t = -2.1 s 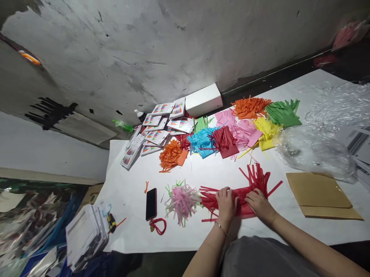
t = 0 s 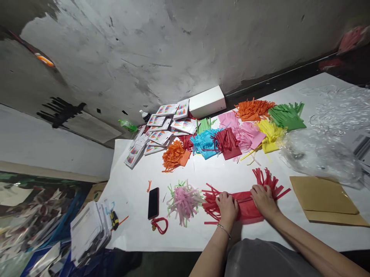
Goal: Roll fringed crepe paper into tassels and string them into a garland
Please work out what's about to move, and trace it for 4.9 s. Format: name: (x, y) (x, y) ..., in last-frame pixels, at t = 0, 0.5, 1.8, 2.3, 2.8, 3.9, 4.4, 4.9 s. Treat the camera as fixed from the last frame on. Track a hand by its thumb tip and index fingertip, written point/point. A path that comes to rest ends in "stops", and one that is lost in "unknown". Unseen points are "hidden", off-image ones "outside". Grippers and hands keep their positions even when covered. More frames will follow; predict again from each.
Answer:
red fringed crepe paper tassel: (245, 197) (240, 197) (242, 197) (259, 201) (290, 208) (302, 191) (304, 186) (296, 187)
red fringed crepe paper tassel: (247, 214) (247, 214) (247, 214) (245, 202) (225, 175) stops
left hand: (234, 199)/(234, 200) (238, 201)/(239, 202) (238, 199)/(239, 202) (243, 210)/(248, 207) (304, 200)/(297, 206) (299, 167)/(298, 172) (294, 152)/(293, 154) (290, 184)/(284, 187)
right hand: (252, 194)/(249, 194) (243, 199)/(242, 201) (249, 196)/(246, 199) unknown

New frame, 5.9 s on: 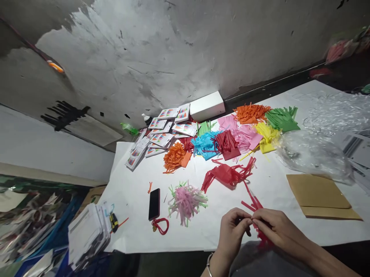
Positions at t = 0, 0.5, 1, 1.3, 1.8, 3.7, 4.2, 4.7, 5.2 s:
red fringed crepe paper tassel: (258, 223) (254, 224) (254, 227) (249, 218) (237, 220) (184, 205) stops
red fringed crepe paper tassel: (227, 175) (227, 175) (227, 175) (227, 175) (227, 175) (235, 195) (245, 200) (246, 201) (240, 200)
left hand: (253, 219)/(252, 220) (250, 221)/(249, 223) (247, 220)/(248, 224) (240, 220)/(245, 224) (216, 209)/(218, 212) (242, 216)/(241, 207) (243, 213)/(243, 213) (243, 216)/(245, 214) (232, 200)/(233, 203)
right hand: (254, 219)/(254, 229) (250, 222)/(254, 234) (250, 221)/(253, 232) (247, 220)/(246, 226) (237, 204)/(234, 202) (249, 204)/(241, 205) (275, 198)/(273, 192) (252, 208)/(253, 212) (244, 196)/(246, 193)

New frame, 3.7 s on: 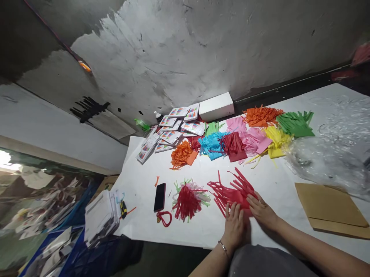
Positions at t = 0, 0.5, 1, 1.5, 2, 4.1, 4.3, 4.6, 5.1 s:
red fringed crepe paper tassel: (238, 198) (249, 204) (249, 205) (243, 203) (242, 202) (246, 210) stops
left hand: (244, 219)/(244, 210) (245, 216)/(246, 216) (245, 219)/(247, 218) (235, 202)/(236, 206) (234, 204)/(236, 206) (240, 212)/(242, 214) (237, 207)/(239, 209) (237, 203)/(238, 206) (243, 210)/(245, 210)
right hand: (252, 208)/(244, 208) (280, 205)/(279, 198) (255, 213)/(255, 217) (247, 199)/(250, 197) (245, 198)/(247, 196) (257, 211)/(255, 210) (255, 202)/(256, 206) (257, 203)/(254, 202) (250, 209)/(248, 210)

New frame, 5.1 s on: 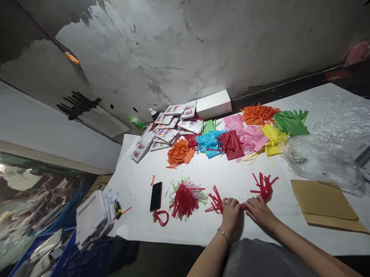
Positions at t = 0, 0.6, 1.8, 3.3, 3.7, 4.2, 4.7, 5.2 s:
red fringed crepe paper tassel: (243, 205) (245, 205) (246, 207) (272, 197) (294, 196) (298, 188) (296, 191) (308, 193)
left hand: (240, 207)/(242, 207) (234, 206)/(236, 207) (237, 206)/(238, 208) (278, 200)/(272, 206) (302, 189)/(291, 193) (296, 160)/(298, 163) (293, 160)/(296, 162) (298, 177)/(291, 176)
right hand: (247, 206)/(245, 207) (252, 196)/(253, 200) (254, 202)/(253, 205) (279, 206)/(269, 195) (296, 196)/(289, 186) (306, 182)/(302, 192) (303, 188)/(298, 196) (307, 185)/(298, 190)

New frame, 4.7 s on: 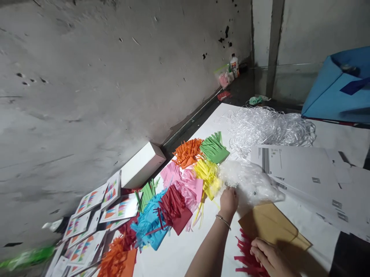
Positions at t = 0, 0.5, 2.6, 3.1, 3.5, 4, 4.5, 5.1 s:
red fringed crepe paper tassel: (250, 255) outside hidden outside outside outside outside outside
clear plastic bag: (250, 182) (250, 182) (241, 182) (243, 182) (244, 182) (245, 182) (248, 185) (248, 185)
left hand: (234, 196)/(237, 196) outside/(223, 271) (284, 201)/(284, 201) (263, 197)/(267, 195) (250, 202)/(256, 198) (244, 197)/(248, 198) (247, 257)/(246, 252) outside
right hand: (252, 245)/(255, 258) outside unknown

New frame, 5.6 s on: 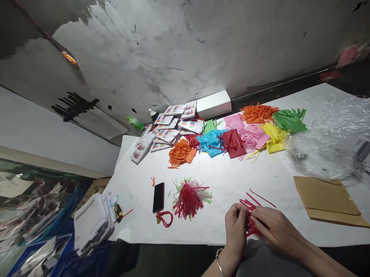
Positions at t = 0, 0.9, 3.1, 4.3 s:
red fringed crepe paper tassel: (252, 217) (248, 210) (191, 202) (191, 202)
stack of blue fringed crepe paper: (210, 142) (210, 142) (211, 153) (241, 204)
left hand: (247, 206)/(246, 216) (246, 204)/(246, 206) (200, 151)/(202, 147) (241, 205)/(231, 194)
right hand: (252, 219)/(251, 227) (248, 207)/(247, 215) unknown

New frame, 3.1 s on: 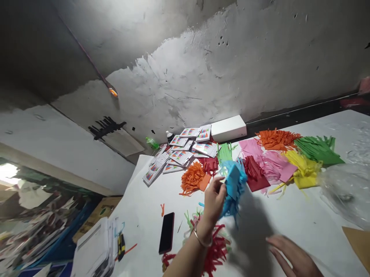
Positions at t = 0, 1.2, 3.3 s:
stack of blue fringed crepe paper: (232, 185) (277, 262) (202, 245)
left hand: (223, 184)/(224, 179) (279, 267)/(261, 244) (177, 249)/(171, 246)

